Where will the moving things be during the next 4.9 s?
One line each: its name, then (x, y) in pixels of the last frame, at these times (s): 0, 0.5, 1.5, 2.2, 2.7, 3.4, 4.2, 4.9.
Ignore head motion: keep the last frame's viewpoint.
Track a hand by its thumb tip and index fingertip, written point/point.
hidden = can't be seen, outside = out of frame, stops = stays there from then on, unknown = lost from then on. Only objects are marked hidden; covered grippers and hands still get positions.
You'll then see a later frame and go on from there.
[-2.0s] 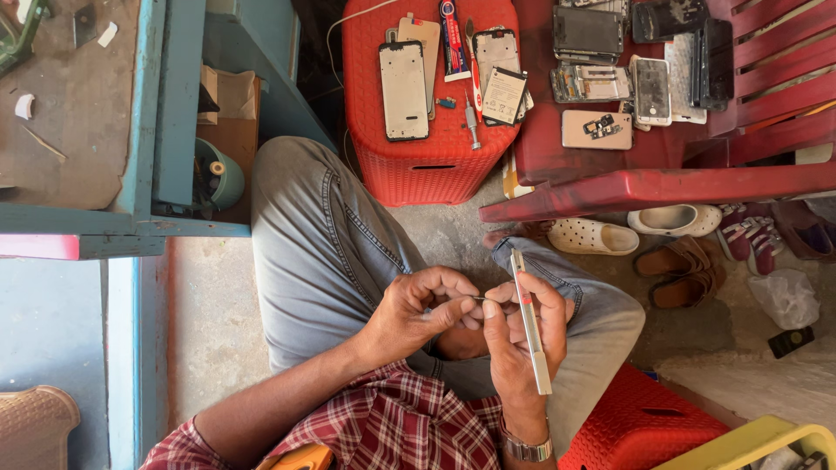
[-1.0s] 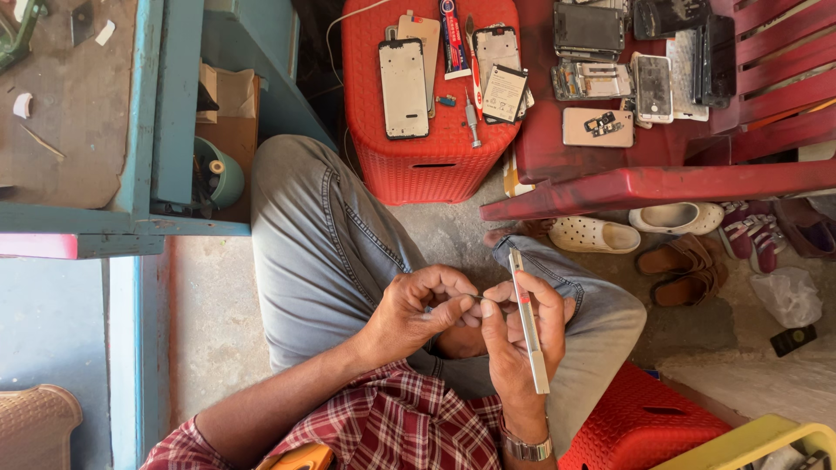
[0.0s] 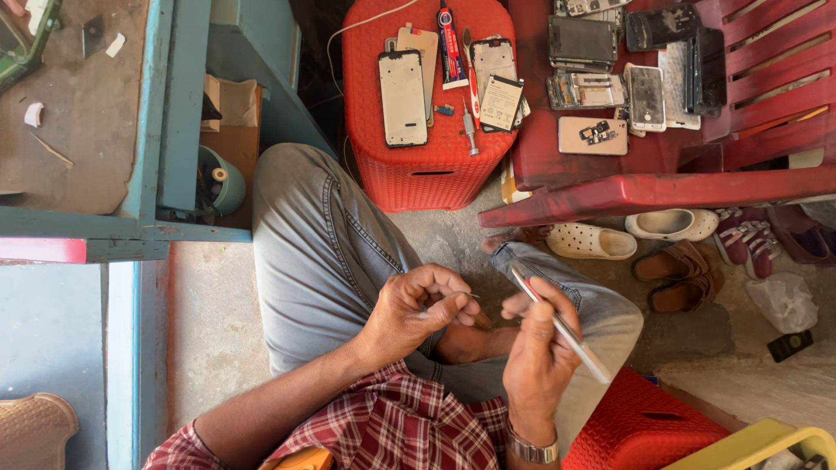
silver utility knife: (560, 325) (519, 311) (539, 320) (539, 310) (554, 298) (559, 280) (528, 321) (510, 323)
black-edged silver phone frame: (402, 99) (402, 99) (402, 99) (402, 99) (407, 94) (449, 191) (470, 363) (468, 366)
tiny thin black strip: (473, 295) (474, 302) (492, 299) hidden hidden hidden hidden hidden
left hand: (459, 298)/(464, 295) (466, 306)/(465, 296) (477, 307)/(483, 292) (457, 266)/(460, 261) (412, 92)/(372, 71) (437, 183)/(436, 170) (474, 310)/(483, 293) (473, 306)/(479, 301)
right hand: (542, 307)/(536, 281) (482, 308)/(485, 296) (499, 308)/(501, 301) (505, 304)/(509, 297) (521, 294)/(523, 287) (525, 280)/(520, 273) (499, 310)/(505, 301) (492, 315)/(496, 299)

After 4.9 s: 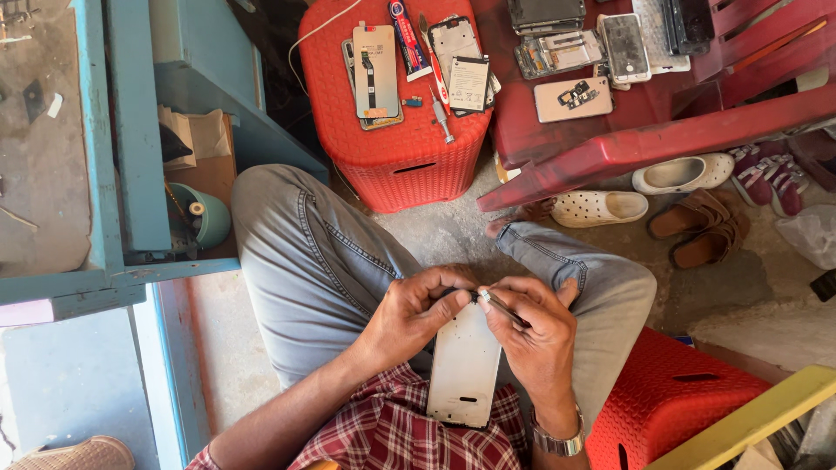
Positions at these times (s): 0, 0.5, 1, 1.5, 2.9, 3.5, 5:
silver utility knife: (504, 309) (516, 302) (492, 300) (495, 300) (503, 281) (509, 284) (509, 288)
left hand: (464, 298)/(471, 292) (464, 294)/(469, 294) (464, 293)/(470, 294) (452, 288)/(465, 289) (459, 293)/(464, 294) (446, 292)/(465, 290) (457, 293)/(462, 294)

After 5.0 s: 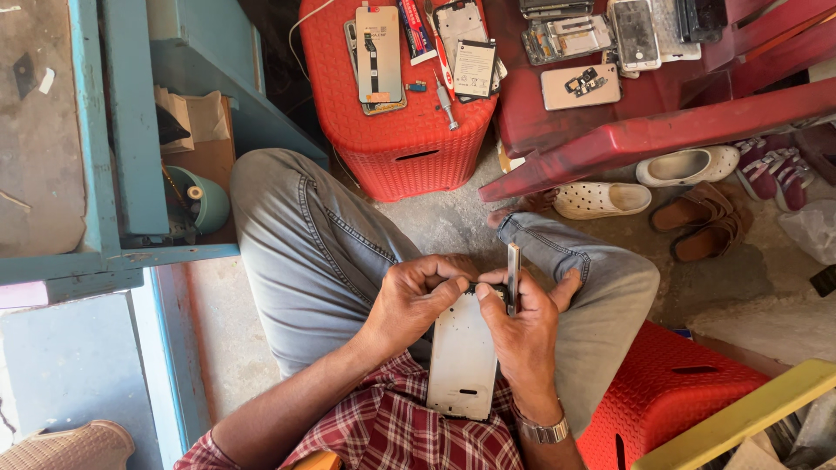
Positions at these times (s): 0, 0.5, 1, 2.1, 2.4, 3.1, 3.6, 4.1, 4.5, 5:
silver utility knife: (513, 278) (515, 277) (514, 275) (514, 271) (509, 263) (504, 261) (503, 261) (507, 262) (509, 267) (510, 269)
left hand: (460, 283)/(466, 284) (455, 284)/(467, 282) (456, 290)/(470, 282) (464, 286)/(468, 288) (462, 274)/(467, 276) (433, 265)/(463, 277) (445, 273)/(464, 282) (449, 274)/(467, 278) (462, 288)/(465, 293) (456, 289)/(460, 291)

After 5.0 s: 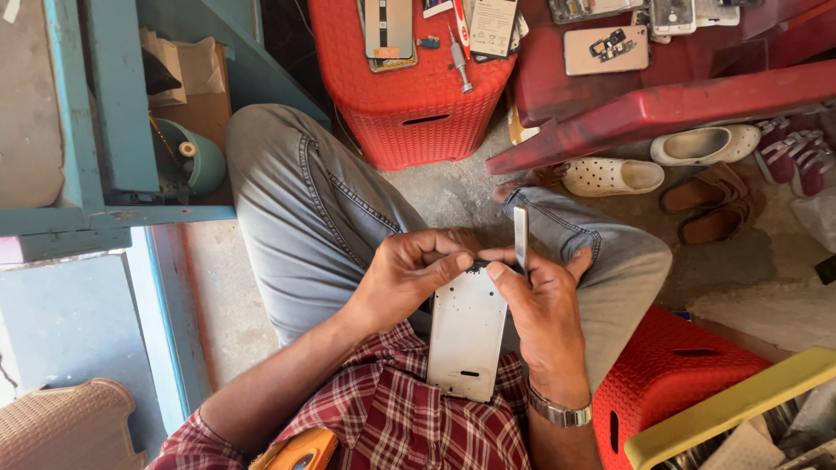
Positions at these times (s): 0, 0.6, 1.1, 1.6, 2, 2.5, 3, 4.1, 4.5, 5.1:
silver utility knife: (521, 243) (524, 261) (522, 260) (520, 255) (517, 257) (514, 249) (509, 241) (514, 244) (514, 245) (514, 253)
left hand: (463, 262)/(468, 264) (463, 275)/(470, 269) (465, 273)/(470, 270) (455, 279)/(470, 267) (461, 267)/(464, 268) (461, 261)/(466, 262) (455, 256)/(461, 260) (441, 255)/(462, 256) (456, 260)/(464, 256) (461, 273)/(463, 252)
right hand: (492, 268)/(482, 258) (486, 278)/(489, 262) (484, 276)/(485, 266) (484, 273)/(490, 271) (482, 272)/(485, 262) (481, 263)/(479, 254) (475, 259)/(471, 252) (481, 260)/(474, 252) (484, 261)/(475, 249) (485, 268)/(479, 253)

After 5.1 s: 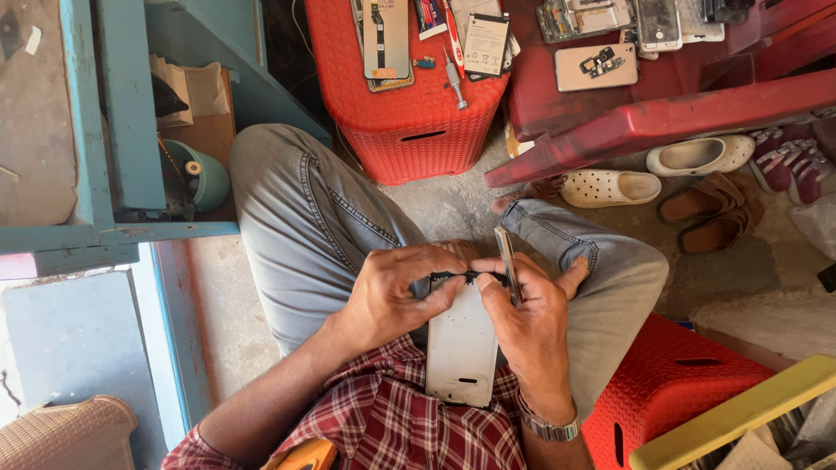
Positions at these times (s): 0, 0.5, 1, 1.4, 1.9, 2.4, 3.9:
silver utility knife: (509, 265) (507, 264) (510, 265) (513, 263) (511, 263) (530, 295) (501, 299)
left hand: (458, 285)/(459, 265) (458, 281)/(457, 267) (459, 273)/(463, 262) (456, 276)/(466, 267) (455, 274)/(465, 267) (458, 308)/(465, 284) (453, 305)/(454, 291)
right hand: (481, 281)/(475, 266) (481, 278)/(473, 265) (480, 277)/(475, 263) (487, 281)/(478, 260) (478, 279)/(476, 261) (479, 306)/(487, 281) (466, 309)/(470, 291)

